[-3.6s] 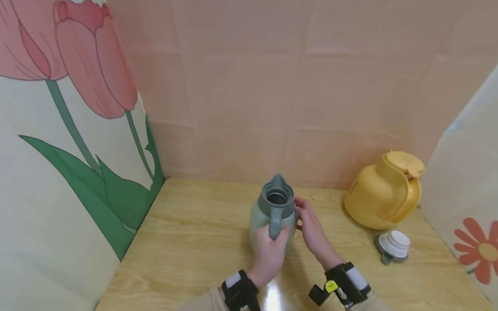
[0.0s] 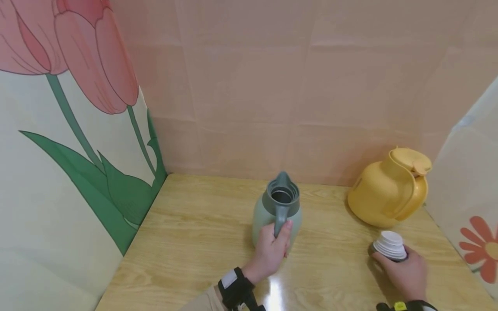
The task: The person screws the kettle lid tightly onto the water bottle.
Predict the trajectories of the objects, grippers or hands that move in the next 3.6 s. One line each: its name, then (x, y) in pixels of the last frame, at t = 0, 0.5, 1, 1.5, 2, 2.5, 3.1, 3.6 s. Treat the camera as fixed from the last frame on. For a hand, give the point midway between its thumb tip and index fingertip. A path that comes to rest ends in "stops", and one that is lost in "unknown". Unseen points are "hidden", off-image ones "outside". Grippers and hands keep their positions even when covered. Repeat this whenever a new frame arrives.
grey lid with white screw stopper: (389, 247) (373, 237) (355, 226) (347, 221) (351, 200) (345, 178) (328, 157) (303, 164)
right hand: (395, 249) (386, 237) (371, 230) (364, 221) (373, 194) (368, 170) (349, 148) (315, 160)

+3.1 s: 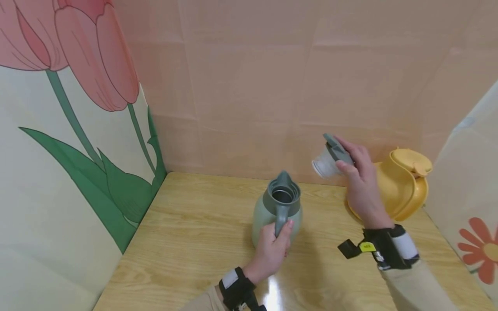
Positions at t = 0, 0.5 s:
grey lid with white screw stopper: (332, 157) (308, 164)
right hand: (351, 149) (317, 160)

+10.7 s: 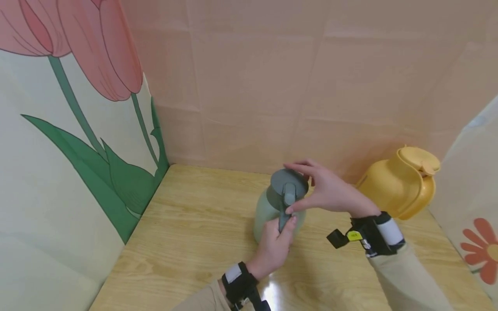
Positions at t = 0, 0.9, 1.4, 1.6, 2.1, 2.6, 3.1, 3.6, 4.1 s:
green thermos jug with grey handle: hidden (281, 212) (280, 216) (280, 216) (281, 215) (281, 213) (279, 212) (287, 217) (334, 225)
grey lid with white screw stopper: hidden (289, 184) (289, 184) (289, 184) (289, 183) (289, 183) (286, 184) (299, 193) (357, 197)

